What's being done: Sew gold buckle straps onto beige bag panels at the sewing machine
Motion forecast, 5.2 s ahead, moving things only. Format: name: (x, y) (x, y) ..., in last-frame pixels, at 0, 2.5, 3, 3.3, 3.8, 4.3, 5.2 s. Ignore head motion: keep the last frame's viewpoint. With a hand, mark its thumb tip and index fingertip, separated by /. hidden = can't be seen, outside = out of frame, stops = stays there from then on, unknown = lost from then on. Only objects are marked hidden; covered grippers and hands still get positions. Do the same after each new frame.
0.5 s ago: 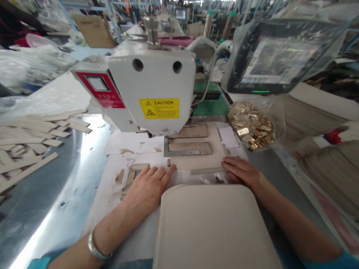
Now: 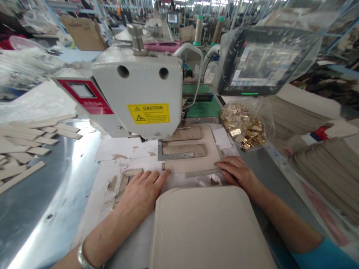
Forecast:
beige strap: hidden hidden (171, 161) (184, 148) (169, 157) (186, 146) (188, 144)
gold buckle: hidden hidden (214, 149) (206, 156) (202, 154) hidden hidden
right hand: (223, 171)/(214, 165) (242, 144)/(242, 146) (214, 145)/(214, 144) (199, 147)/(198, 146) (201, 154)/(194, 148) (195, 145)/(205, 150) (199, 137)/(203, 141)

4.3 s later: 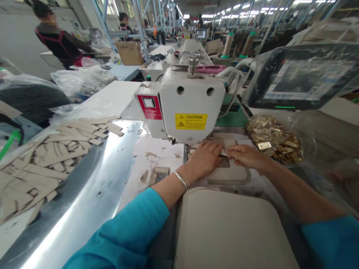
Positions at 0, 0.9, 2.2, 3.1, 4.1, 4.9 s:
left hand: (221, 157)/(221, 147) (216, 172)/(215, 156) (215, 172)/(205, 150) stops
right hand: (221, 152)/(230, 159) (224, 145)/(229, 149) unknown

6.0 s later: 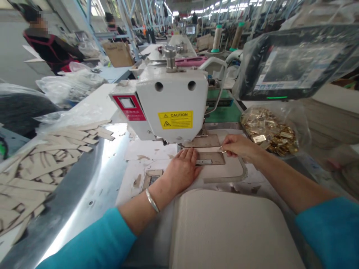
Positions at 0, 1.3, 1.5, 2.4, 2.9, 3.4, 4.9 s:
beige strap: (203, 149) (190, 150) (184, 150) (183, 147) (201, 146) (202, 146) hidden
gold buckle: (222, 149) (211, 150) (204, 150) (201, 147) (219, 146) (222, 147) hidden
beige bag panel: (229, 232) (229, 232) (229, 232) (229, 232) (229, 232) (229, 232) (273, 235)
left hand: (203, 167)/(198, 151) (183, 165)/(183, 159) (177, 166)/(176, 160) (173, 163)/(173, 155) (185, 166)/(188, 156) (209, 181)/(210, 175) (246, 218)/(239, 207)
right hand: (221, 148)/(224, 147) (210, 151)/(213, 151) (203, 151)/(206, 151) (199, 146)/(200, 148) (217, 147)/(219, 147) (220, 146)/(223, 146) (327, 258)/(313, 215)

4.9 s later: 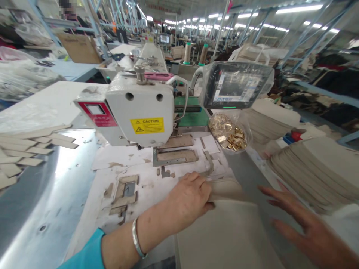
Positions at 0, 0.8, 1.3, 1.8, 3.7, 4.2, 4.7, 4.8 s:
beige bag panel: (224, 209) (199, 156) (184, 158) stops
beige strap: hidden hidden hidden hidden hidden (0, 188) (96, 168) (117, 173)
left hand: (211, 204)/(205, 196) (169, 189)/(179, 180) (166, 197)/(173, 183) (169, 195)/(173, 180) (165, 197)/(170, 190) outside/(10, 184) (94, 173)/(96, 170) (123, 175)/(125, 172)
right hand: (260, 219)/(253, 191) (209, 143)/(208, 145) (195, 144)/(195, 144) (194, 143)/(195, 141) unknown

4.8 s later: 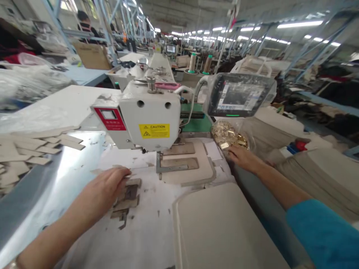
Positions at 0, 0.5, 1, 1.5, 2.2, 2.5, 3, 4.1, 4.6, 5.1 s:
beige strap: (122, 176) (171, 187) (174, 182) (181, 172) (179, 158) (184, 158) (184, 156) stops
gold buckle: hidden (230, 159) (230, 159) (220, 155) (197, 161) hidden hidden (199, 155) stops
left hand: (127, 177)/(129, 175) (173, 189)/(175, 188) (176, 185)/(177, 185) (184, 176)/(183, 175) (189, 162)/(192, 157) (194, 172)/(187, 155) (191, 170)/(187, 153) unknown
right hand: (231, 153)/(228, 155) (234, 163)/(230, 159) (229, 161)/(232, 160) (222, 153)/(225, 153) (198, 160)/(200, 164) (192, 154)/(198, 157) (190, 153)/(196, 157) (193, 154)/(199, 152) (195, 154)/(199, 151) (195, 155)/(199, 155)

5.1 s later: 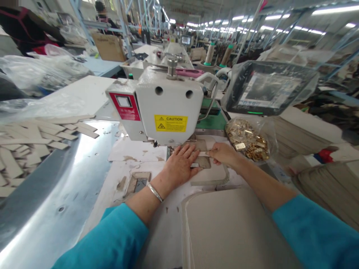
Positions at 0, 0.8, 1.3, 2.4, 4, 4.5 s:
beige strap: (197, 153) (191, 154) (192, 154) (158, 151) (191, 151) hidden
gold buckle: (209, 153) (209, 154) (210, 154) (177, 150) (211, 153) hidden
stack of beige bag panels: (231, 231) (231, 231) (231, 231) (231, 231) (245, 237) (211, 234)
left hand: (200, 168)/(198, 151) (192, 173)/(183, 158) (191, 173)/(185, 160) (152, 168)/(150, 160) (240, 242)/(227, 206) (198, 222)/(199, 191)
right hand: (206, 154)/(210, 154) (206, 153)/(210, 155) (209, 154)/(211, 156) (176, 152)/(178, 154) (209, 152)/(212, 153) unknown

